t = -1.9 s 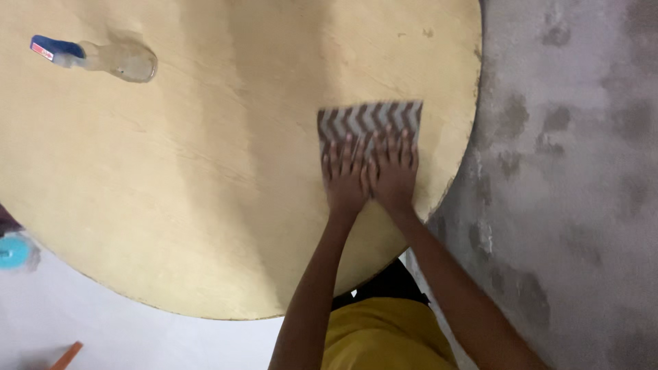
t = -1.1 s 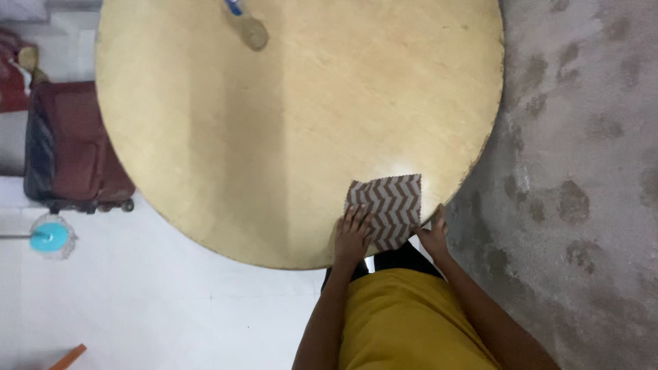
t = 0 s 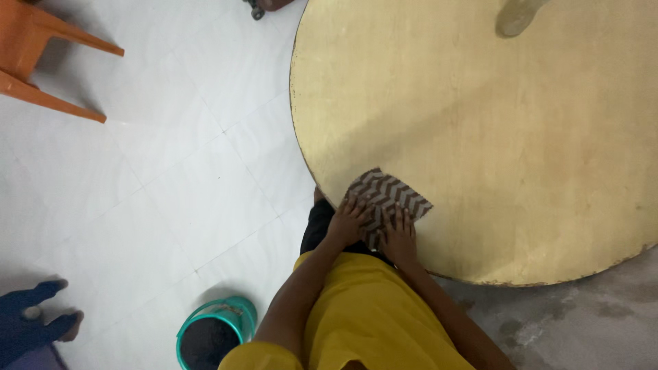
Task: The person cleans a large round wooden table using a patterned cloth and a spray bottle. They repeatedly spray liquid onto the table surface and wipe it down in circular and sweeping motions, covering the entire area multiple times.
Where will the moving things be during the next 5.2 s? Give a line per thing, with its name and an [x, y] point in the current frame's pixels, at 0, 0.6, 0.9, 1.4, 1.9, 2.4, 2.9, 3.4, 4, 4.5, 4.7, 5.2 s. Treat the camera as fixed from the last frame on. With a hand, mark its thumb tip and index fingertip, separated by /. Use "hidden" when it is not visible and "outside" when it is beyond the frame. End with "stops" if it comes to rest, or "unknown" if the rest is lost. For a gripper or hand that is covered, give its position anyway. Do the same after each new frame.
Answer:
brown zigzag-patterned cloth: [385, 208] [369, 156] [366, 106] [375, 159] [388, 155] [366, 51] [314, 89] [328, 139] [364, 90] outside outside [326, 45]
left hand: [365, 228]/[371, 203] [354, 175]/[361, 145] [347, 132]/[349, 99] [362, 187]/[372, 159] [375, 174]/[389, 146] [346, 61]/[356, 32] [296, 116]/[303, 83] [302, 158]/[338, 140] [330, 96]/[372, 76] outside outside [322, 39]/[351, 35]
right hand: [377, 230]/[383, 206] [360, 169]/[367, 147] [355, 129]/[360, 104] [369, 186]/[375, 161] [374, 175]/[391, 150] [346, 68]/[369, 39] [300, 118]/[312, 89] [314, 169]/[343, 142] [329, 100]/[379, 81] outside [292, 14]/outside [305, 53]/[347, 45]

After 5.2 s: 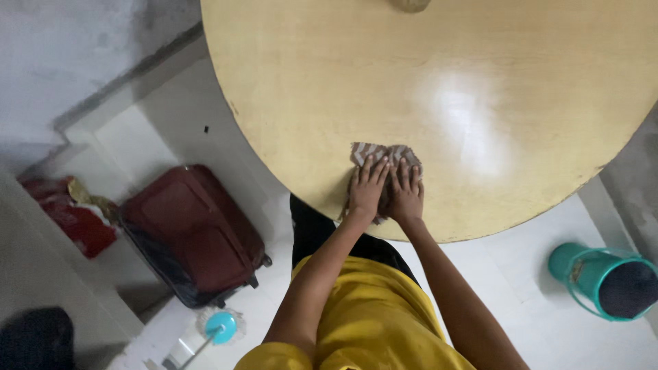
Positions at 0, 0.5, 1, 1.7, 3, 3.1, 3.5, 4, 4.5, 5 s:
brown zigzag-patterned cloth: [383, 181] [309, 65] [257, 91] [306, 120] [262, 23] [272, 28] outside outside outside outside
left hand: [376, 182]/[387, 157] [299, 74]/[306, 39] [252, 118]/[254, 79] [302, 123]/[318, 102] [240, 47]/[275, 8] [245, 47]/[285, 8] outside outside outside outside
right hand: [381, 201]/[391, 163] [307, 87]/[309, 34] [259, 126]/[259, 73] [295, 144]/[318, 102] [239, 56]/[279, 14] [242, 54]/[289, 17] outside outside outside outside

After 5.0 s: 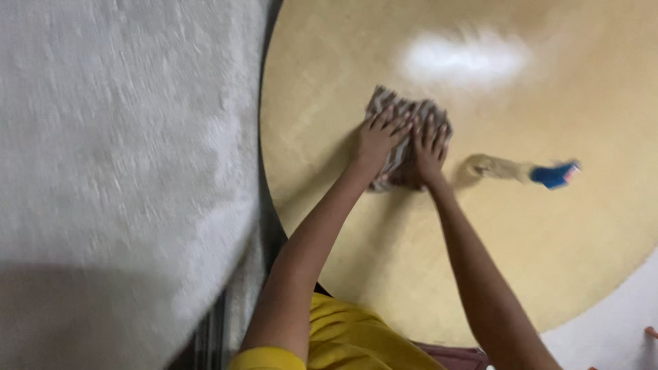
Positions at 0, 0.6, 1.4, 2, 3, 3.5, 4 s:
brown zigzag-patterned cloth: [406, 141] [315, 109] [424, 116] [357, 52] [453, 43] outside [366, 72]
left hand: [378, 171]/[408, 124] [312, 148]/[316, 92] [402, 142]/[427, 100] [348, 104]/[360, 36] [424, 84]/[464, 7] [353, 54]/outside [369, 92]/[370, 55]
right hand: [384, 179]/[419, 120] [317, 160]/[322, 91] [411, 145]/[438, 91] [354, 104]/[369, 26] [434, 81]/[471, 6] [366, 58]/outside [371, 96]/[381, 56]

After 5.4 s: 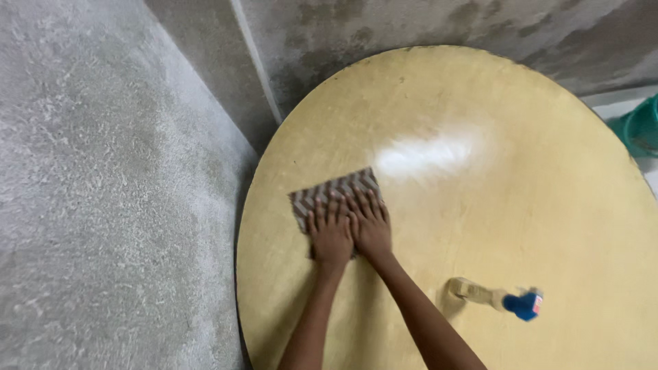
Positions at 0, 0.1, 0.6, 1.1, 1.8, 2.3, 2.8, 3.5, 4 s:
brown zigzag-patterned cloth: [338, 213] [358, 220] [426, 144] [351, 108] [344, 245] [350, 267] [350, 269] [352, 268] [309, 328]
left hand: [348, 217]/[340, 195] [368, 227]/[362, 203] [430, 146]/[432, 125] [352, 112]/[348, 93] [354, 262]/[347, 238] [357, 274]/[349, 248] [357, 276]/[351, 250] [357, 278]/[352, 252] [315, 344]/[305, 314]
right hand: [352, 214]/[350, 193] [371, 224]/[371, 202] [435, 144]/[441, 125] [357, 111]/[360, 92] [358, 262]/[358, 239] [364, 271]/[362, 246] [363, 273]/[362, 249] [362, 271]/[361, 246] [321, 332]/[320, 302]

